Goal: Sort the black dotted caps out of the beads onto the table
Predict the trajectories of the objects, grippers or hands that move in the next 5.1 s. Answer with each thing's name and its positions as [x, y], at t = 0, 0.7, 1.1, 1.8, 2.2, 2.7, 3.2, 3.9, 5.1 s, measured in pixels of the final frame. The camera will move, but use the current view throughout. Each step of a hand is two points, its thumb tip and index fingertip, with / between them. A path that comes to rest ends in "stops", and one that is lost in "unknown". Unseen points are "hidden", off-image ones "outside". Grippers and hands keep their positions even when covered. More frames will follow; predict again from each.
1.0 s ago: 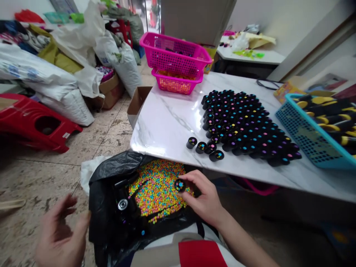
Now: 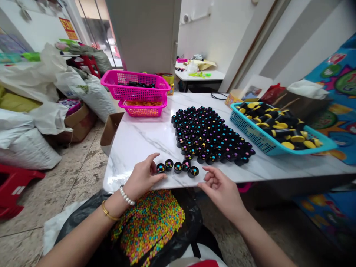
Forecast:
black cap with blue dot: [161, 168] [167, 153] [167, 144] [172, 134] stops
black cap with purple dot: [169, 165] [174, 149] [175, 147] [176, 145] [176, 145] [176, 145] [176, 145] hidden hidden
black cap with blue dot: [178, 167] [176, 156] [178, 153] [178, 153] [178, 153] [178, 153] [178, 153] hidden hidden
black cap with pink dot: [186, 165] [183, 158] [184, 157] hidden hidden hidden hidden hidden hidden
black cap with blue dot: [193, 171] [184, 169] [183, 168] [182, 163] stops
left hand: [165, 174]/[161, 156] [173, 160]/[166, 144] [171, 150]/[165, 139] [174, 153]/[171, 146] [168, 133]/[165, 130] [173, 135]/[170, 132] [170, 134]/[167, 137] outside/[63, 255] outside/[91, 265]
right hand: [201, 183]/[202, 169] [184, 175]/[182, 167] [184, 172]/[190, 169] [180, 168]/[187, 174] [180, 168]/[187, 175] [179, 164]/[187, 174] [180, 165]/[187, 175] [132, 241]/[130, 238] [148, 261]/[139, 248]

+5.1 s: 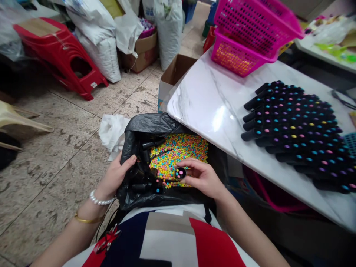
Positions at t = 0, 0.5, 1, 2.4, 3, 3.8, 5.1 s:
black cap with pink dot: [181, 173] [181, 169] [199, 162] [246, 103] hidden hidden hidden
black cap with purple dot: hidden hidden hidden hidden hidden [196, 147] [267, 150]
black cap with purple dot: hidden hidden hidden hidden hidden [161, 145] [174, 157]
left hand: [137, 156]/[137, 151] [140, 154]/[138, 151] [170, 165]/[170, 138] [244, 110]/[248, 102] [203, 121]/[205, 114] [163, 149]/[162, 144] [173, 164]/[174, 152]
right hand: [180, 179]/[176, 167] [186, 171]/[179, 168] [199, 169]/[198, 158] [203, 168]/[202, 165] [208, 171]/[203, 168] [197, 152]/[193, 146] [264, 157]/[282, 151]

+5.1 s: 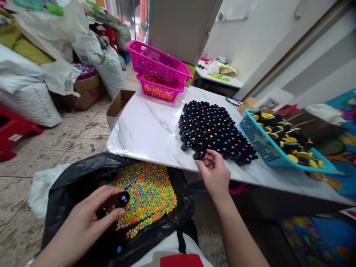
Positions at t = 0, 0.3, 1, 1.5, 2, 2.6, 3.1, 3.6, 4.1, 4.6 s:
black cap with purple dot: [122, 199] [132, 201] [150, 192] [154, 203] [208, 163] [204, 161] hidden hidden hidden hidden
black cap with blue dot: hidden hidden hidden hidden hidden hidden [136, 210] [139, 200] [160, 195] [170, 188]
black cap with blue dot: hidden hidden hidden hidden hidden hidden hidden [105, 228] [114, 207] [130, 209]
left hand: [122, 208]/[123, 192] [132, 210]/[135, 198] [123, 220]/[124, 206] [116, 224]/[122, 212] [102, 209]/[113, 195] [92, 214]/[99, 202] [130, 222]/[132, 209] [102, 234]/[109, 210] [116, 218]/[120, 199] [130, 217]/[134, 202]
right hand: [199, 161]/[206, 152] [182, 182]/[186, 173] [151, 194]/[145, 191] [155, 207]/[151, 195] [205, 168]/[212, 157] [196, 158]/[201, 163] [138, 216]/[133, 202] [144, 201]/[138, 198] [166, 197]/[159, 190] [173, 192]/[169, 184]

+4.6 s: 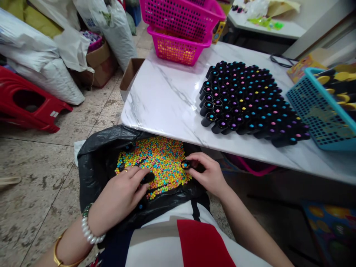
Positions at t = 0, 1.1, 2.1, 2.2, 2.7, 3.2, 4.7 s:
black cap with blue dot: [186, 164] [239, 140] hidden hidden hidden hidden hidden
black cap with blue dot: [147, 178] [149, 178] [161, 175] [165, 168] [166, 177] [244, 150] hidden
black dotted cap: hidden hidden hidden hidden hidden [142, 184] [168, 160]
left hand: [148, 185]/[151, 173] [148, 183]/[152, 173] [146, 191]/[146, 168] [137, 193]/[139, 177] [134, 195]/[141, 193] [143, 187]/[146, 180] [133, 190]/[132, 187]
right hand: [190, 168]/[186, 160] [236, 145]/[247, 139] [167, 176]/[158, 171] [170, 170]/[162, 167] [169, 183]/[163, 174] [237, 156]/[245, 147] [175, 166]/[165, 161]

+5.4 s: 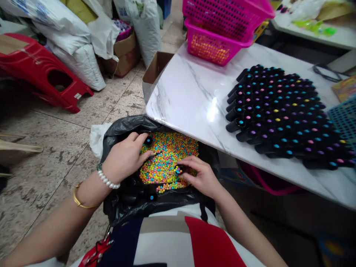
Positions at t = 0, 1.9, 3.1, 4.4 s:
black cap with blue dot: [149, 140] hidden [172, 173] [324, 182]
right hand: [181, 175]/[177, 165] [309, 183]/[310, 178] [174, 176]/[168, 167] [311, 174]/[328, 174]

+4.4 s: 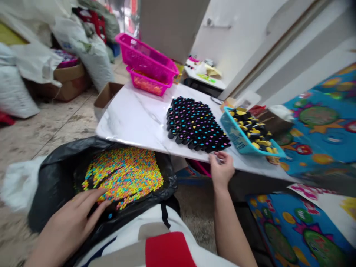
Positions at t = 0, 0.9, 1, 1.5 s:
black cap with blue dot: [110, 215] [110, 208] [112, 208] [138, 178]
left hand: [108, 203]/[107, 191] [90, 212]/[101, 207] [92, 218]/[105, 211] [106, 207]/[111, 197]
right hand: [214, 154]/[221, 152] [108, 220]/[114, 212] [115, 212]/[116, 206] [151, 171]/[139, 167]

